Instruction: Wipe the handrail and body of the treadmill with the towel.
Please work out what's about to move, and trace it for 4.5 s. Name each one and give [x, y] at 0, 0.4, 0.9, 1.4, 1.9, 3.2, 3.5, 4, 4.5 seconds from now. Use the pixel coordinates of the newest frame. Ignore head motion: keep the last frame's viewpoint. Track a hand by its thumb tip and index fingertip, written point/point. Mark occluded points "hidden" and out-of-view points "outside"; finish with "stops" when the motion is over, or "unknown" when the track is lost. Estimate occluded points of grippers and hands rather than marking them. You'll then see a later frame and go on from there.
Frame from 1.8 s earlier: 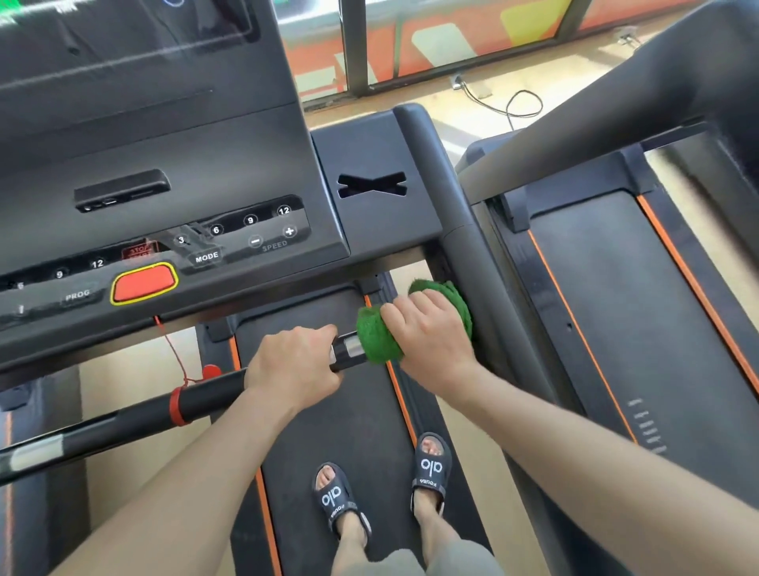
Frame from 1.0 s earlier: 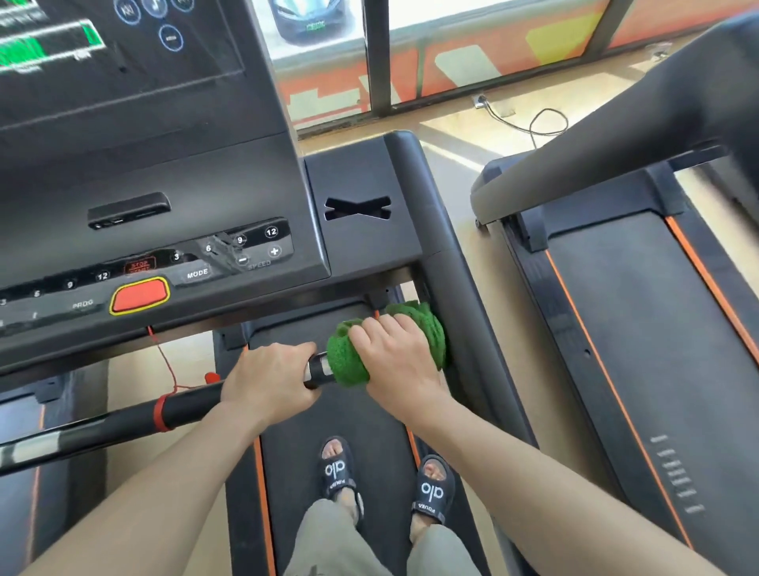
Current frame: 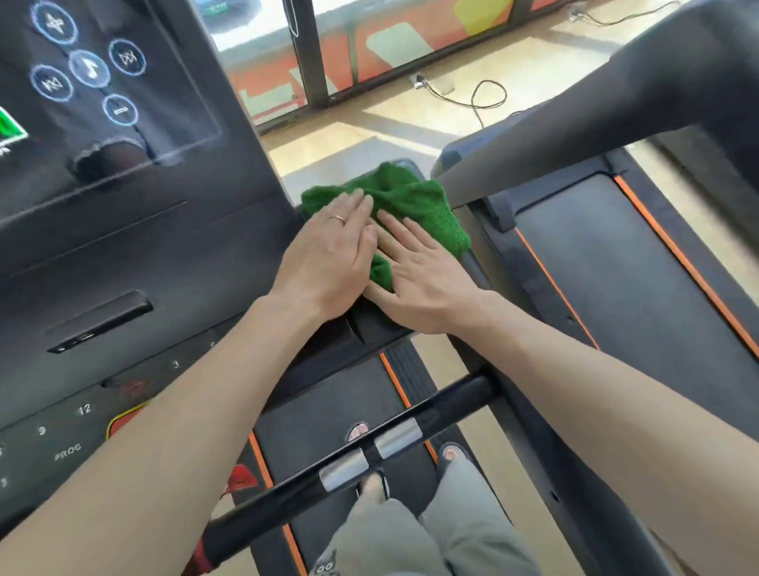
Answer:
green towel: [391, 214] [388, 170] [413, 210] [421, 211] [359, 196] [399, 255] [408, 218] [497, 341] [515, 301]
left hand: [368, 224]/[365, 190] [363, 176]/[335, 159] [431, 243]/[401, 204] [412, 253]/[404, 220] [317, 296]/[308, 255] [324, 294]/[308, 264] [373, 285]/[355, 248] [409, 300]/[368, 260] [423, 298]/[377, 262]
right hand: [356, 273]/[357, 215] [354, 210]/[333, 167] [425, 275]/[398, 228] [421, 277]/[406, 231] [316, 212]/[309, 184] [385, 300]/[383, 266] [394, 248]/[393, 213] [479, 388]/[467, 346] [529, 308]/[500, 320]

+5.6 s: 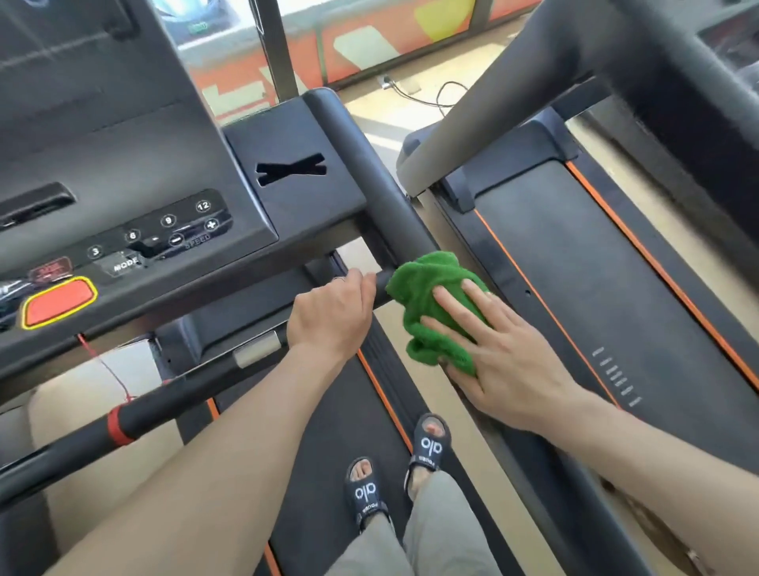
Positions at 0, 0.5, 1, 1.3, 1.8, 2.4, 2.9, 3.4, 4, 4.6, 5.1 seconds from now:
green towel: [439, 306] [382, 213] [473, 396] [427, 297] [586, 554] outside [603, 483] outside [650, 540] [573, 443] outside
left hand: [367, 276]/[355, 294] [353, 281]/[346, 303] [343, 284]/[346, 295] [369, 291]/[350, 277] [493, 398]/[450, 358] [533, 460]/[501, 424] [548, 461]/[493, 421] [554, 460]/[499, 428] [552, 460]/[500, 429] [544, 455]/[501, 423] [607, 561]/[620, 535]
right hand: [447, 358]/[428, 320] [366, 258]/[385, 265] [482, 468]/[501, 442] [414, 363]/[419, 330] outside outside [610, 474]/[569, 486] outside/[648, 546] [679, 567]/[610, 504] [603, 464]/[542, 417] outside

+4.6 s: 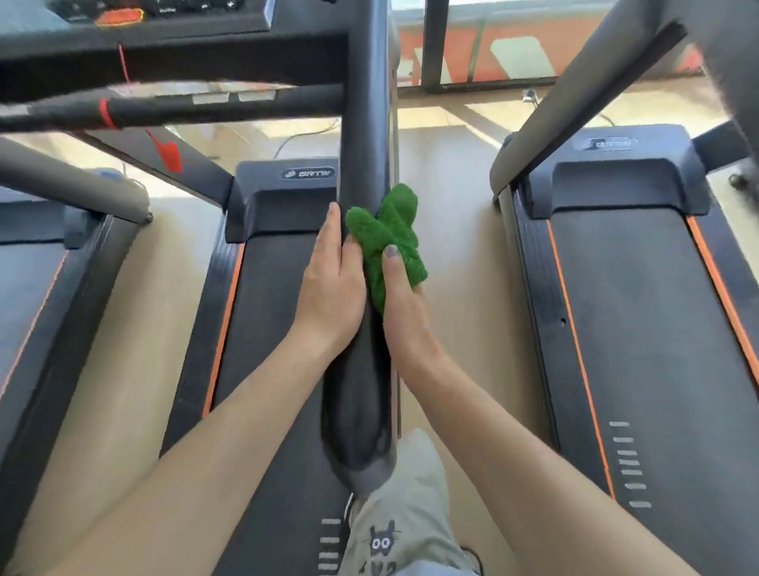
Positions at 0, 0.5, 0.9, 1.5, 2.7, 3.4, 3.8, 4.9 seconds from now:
green towel: [388, 243] [362, 437] [369, 339] outside outside outside outside outside
left hand: [350, 231]/[334, 198] [331, 306]/[373, 323] [328, 330]/[372, 348] outside outside outside outside outside
right hand: [386, 242]/[384, 229] [346, 494]/[327, 458] [338, 389]/[324, 348] outside outside outside outside outside

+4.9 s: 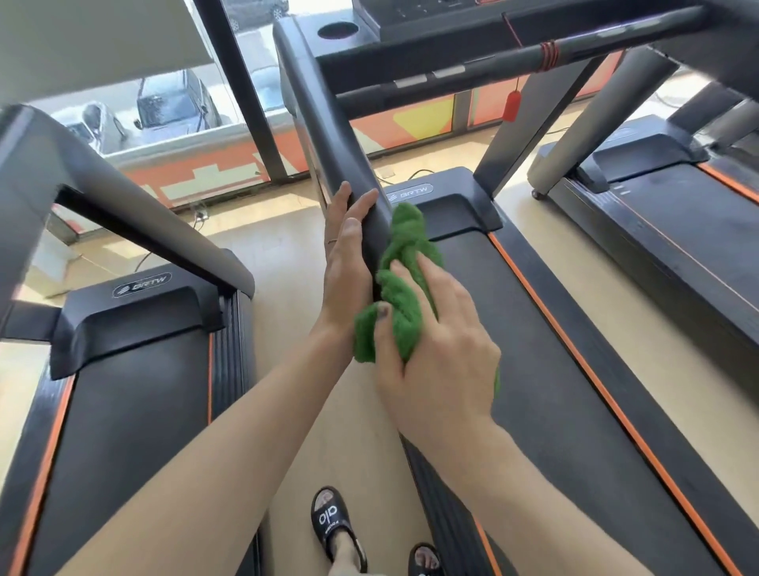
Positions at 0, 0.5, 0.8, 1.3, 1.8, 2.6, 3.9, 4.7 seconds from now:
green towel: [406, 291] [414, 313] [388, 289] [395, 300] [337, 186] [361, 196] [327, 126] [306, 82]
left hand: [354, 215]/[383, 191] [302, 209]/[355, 190] [279, 208]/[324, 192] [290, 235]/[318, 217] [266, 165]/[296, 169] [281, 124]/[312, 127] [279, 79]/[292, 76] [241, 62]/[259, 69]
right hand: [391, 303]/[401, 261] [393, 365]/[377, 304] [355, 322]/[346, 275] [361, 359]/[362, 325] [321, 217]/[309, 186] [333, 159]/[334, 188] [308, 112]/[301, 77] [277, 99]/[280, 82]

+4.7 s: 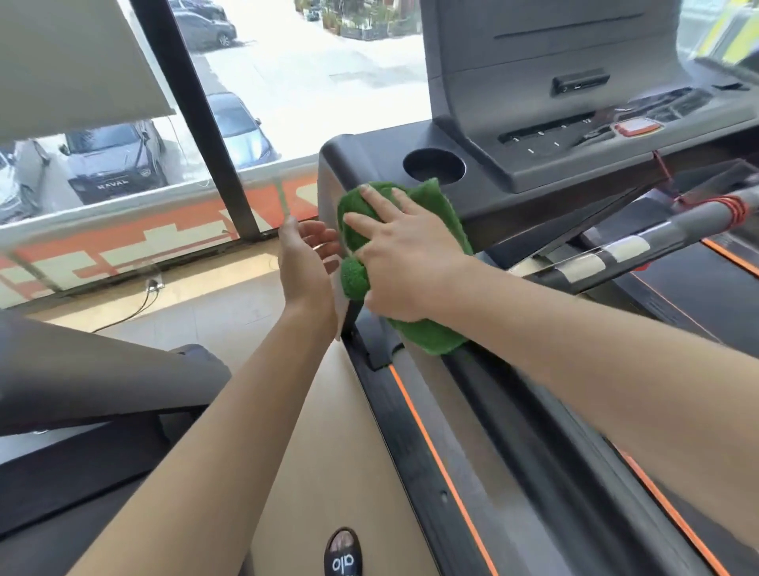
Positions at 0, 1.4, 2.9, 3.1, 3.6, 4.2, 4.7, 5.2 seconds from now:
green towel: [403, 255] [356, 180] [411, 193] [410, 200] [426, 159] [407, 149] [436, 148] [483, 254]
left hand: [293, 221]/[325, 233] [268, 149]/[291, 144] [333, 88]/[372, 122] [332, 89]/[371, 124] [330, 89]/[370, 123] [330, 85]/[370, 124] [332, 94]/[363, 140] [410, 141]/[413, 138]
right hand: [361, 288]/[352, 246] [314, 193]/[312, 172] [375, 162]/[412, 191] [368, 167]/[405, 181] [428, 111]/[432, 128] [400, 167]/[418, 142] [435, 164]/[448, 161] [484, 251]/[492, 278]

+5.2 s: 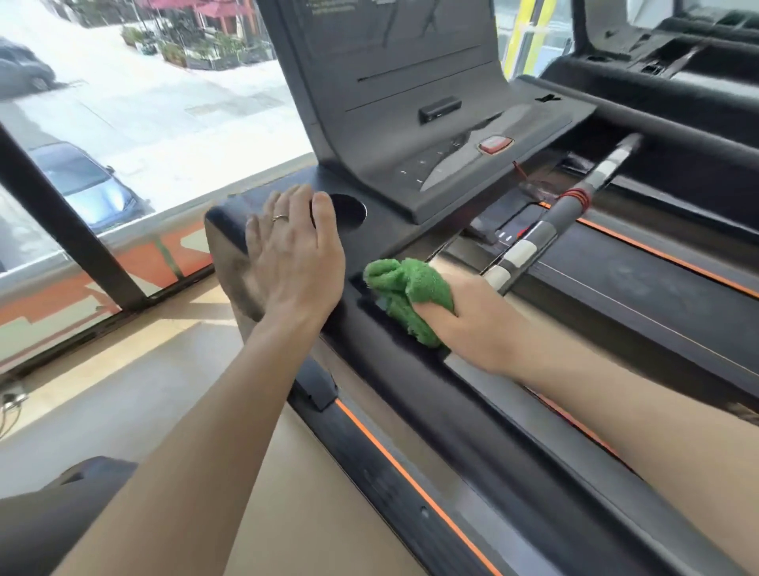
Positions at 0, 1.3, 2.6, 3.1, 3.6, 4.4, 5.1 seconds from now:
green towel: [410, 297] [426, 300] [414, 340] [463, 335] [424, 335] [505, 256] [532, 236]
left hand: [308, 200]/[308, 191] [384, 268]/[406, 298] [390, 294]/[377, 283] [390, 294]/[377, 283] [408, 301]/[376, 299] [495, 231]/[453, 254] [512, 240]/[504, 261]
right hand: [411, 295]/[424, 316] [426, 319]/[418, 319] [441, 353]/[417, 329] [468, 367]/[446, 351] [467, 341]/[451, 321] [534, 257]/[518, 242] [550, 240]/[538, 231]

